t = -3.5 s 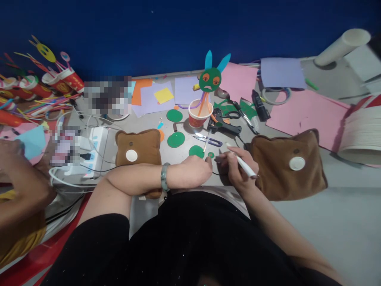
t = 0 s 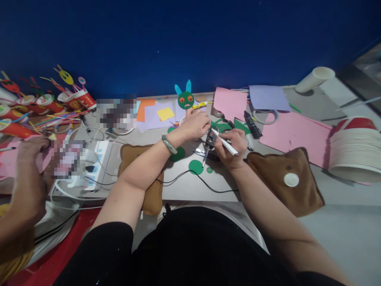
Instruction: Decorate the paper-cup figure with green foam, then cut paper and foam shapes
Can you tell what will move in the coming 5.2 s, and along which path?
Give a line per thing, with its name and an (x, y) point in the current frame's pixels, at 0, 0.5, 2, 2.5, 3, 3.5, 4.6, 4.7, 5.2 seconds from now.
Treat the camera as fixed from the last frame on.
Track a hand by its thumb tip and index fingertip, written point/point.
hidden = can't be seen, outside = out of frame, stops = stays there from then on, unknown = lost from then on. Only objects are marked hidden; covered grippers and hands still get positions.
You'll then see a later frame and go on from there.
white marker pen: (226, 144) (228, 144) (228, 143) (228, 143) (258, 138) (242, 126) stops
red paper cup with green rabbit face: (187, 113) (187, 113) (187, 113) (187, 113) (190, 114) (204, 114) (199, 121) (197, 119) (192, 112)
left hand: (207, 124)/(207, 129) (208, 124)/(207, 129) (209, 124)/(208, 131) (208, 125)/(207, 130) (210, 128)/(207, 134) (213, 129)/(217, 129) (197, 134)/(195, 116) (197, 129)/(193, 119) (196, 128)/(187, 109)
right hand: (216, 139)/(217, 138) (219, 138)/(219, 138) (220, 137)/(220, 138) (219, 137)/(219, 138) (250, 134)/(247, 132) (247, 124)/(243, 125) (211, 171)/(208, 167) stops

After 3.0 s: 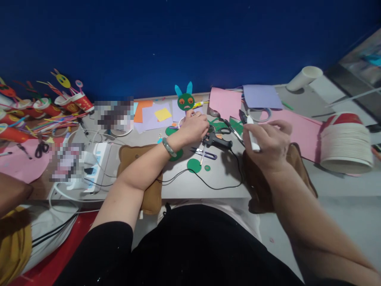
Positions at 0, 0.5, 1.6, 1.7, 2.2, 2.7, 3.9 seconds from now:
white marker pen: (252, 135) (237, 124) stops
red paper cup with green rabbit face: (187, 114) (200, 114) (196, 121) (194, 119) (189, 113) stops
small green foam circle: (207, 168) (207, 168) (207, 167) (208, 167) hidden hidden (202, 147)
left hand: (207, 127)/(204, 133) (209, 128)/(213, 128) (195, 134)/(192, 116) (194, 129)/(189, 119) (193, 128)/(184, 109) (190, 128)/(183, 112) (206, 146)/(197, 148)
right hand: (245, 132)/(242, 130) (242, 122)/(239, 124) (209, 169)/(206, 165) (210, 169)/(206, 165) (210, 168)/(206, 165) (211, 168)/(205, 166) (205, 152)/(200, 153)

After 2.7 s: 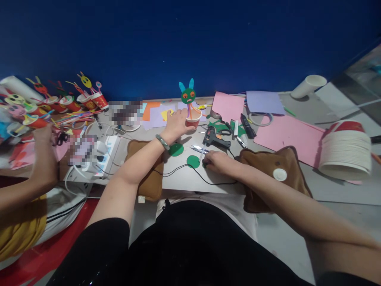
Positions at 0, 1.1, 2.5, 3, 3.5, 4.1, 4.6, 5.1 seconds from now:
small green foam circle: hidden (201, 143) (192, 133) stops
black hot glue gun: (216, 141) (216, 141) (219, 131) (210, 143) stops
left hand: (193, 127)/(187, 113) (204, 141)/(197, 144) (191, 133)/(189, 136) (190, 135)/(188, 138) stops
right hand: (210, 165)/(204, 163) (204, 149)/(200, 150) (226, 140)/(224, 130) (210, 151)/(211, 153) (209, 149)/(209, 146) (207, 150)/(209, 150) stops

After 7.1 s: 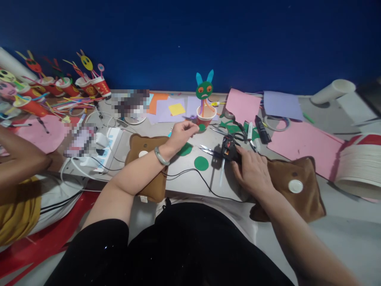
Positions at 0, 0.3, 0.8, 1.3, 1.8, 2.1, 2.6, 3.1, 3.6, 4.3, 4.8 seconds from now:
small green foam circle: (202, 127) (199, 122) (204, 131) (205, 134) (207, 125) (208, 125) (200, 126) (198, 127) (198, 129) (193, 118) (193, 116)
left hand: (199, 127)/(197, 130) (196, 123)/(194, 126) (207, 131)/(195, 136) (208, 136)/(199, 140) (201, 128)/(197, 133) (196, 122)/(193, 124) (199, 124)/(195, 125) (196, 125)/(194, 127) (196, 129)/(194, 130) (193, 118)/(188, 115) (193, 116)/(191, 115)
right hand: (233, 161)/(234, 147) (235, 160)/(236, 149) (221, 133)/(220, 135) (207, 131)/(205, 133) (205, 124)/(213, 128) (206, 124)/(213, 127) (200, 125)/(205, 128) (197, 127)/(202, 129) (201, 130)/(201, 132) (204, 127)/(207, 129) (198, 124)/(202, 126)

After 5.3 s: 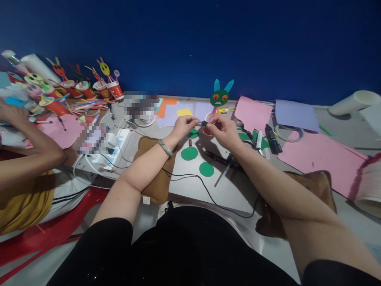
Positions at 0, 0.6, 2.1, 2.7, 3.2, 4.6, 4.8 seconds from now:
small green foam circle: (203, 123) (201, 123) (197, 122) (197, 121) (197, 121) (193, 118) (192, 117)
right hand: (205, 124)/(210, 127) (203, 124)/(207, 125) (202, 123)/(201, 125) (200, 122)/(199, 124) (200, 122)/(200, 125) (222, 135)/(222, 129) (224, 130)/(223, 129)

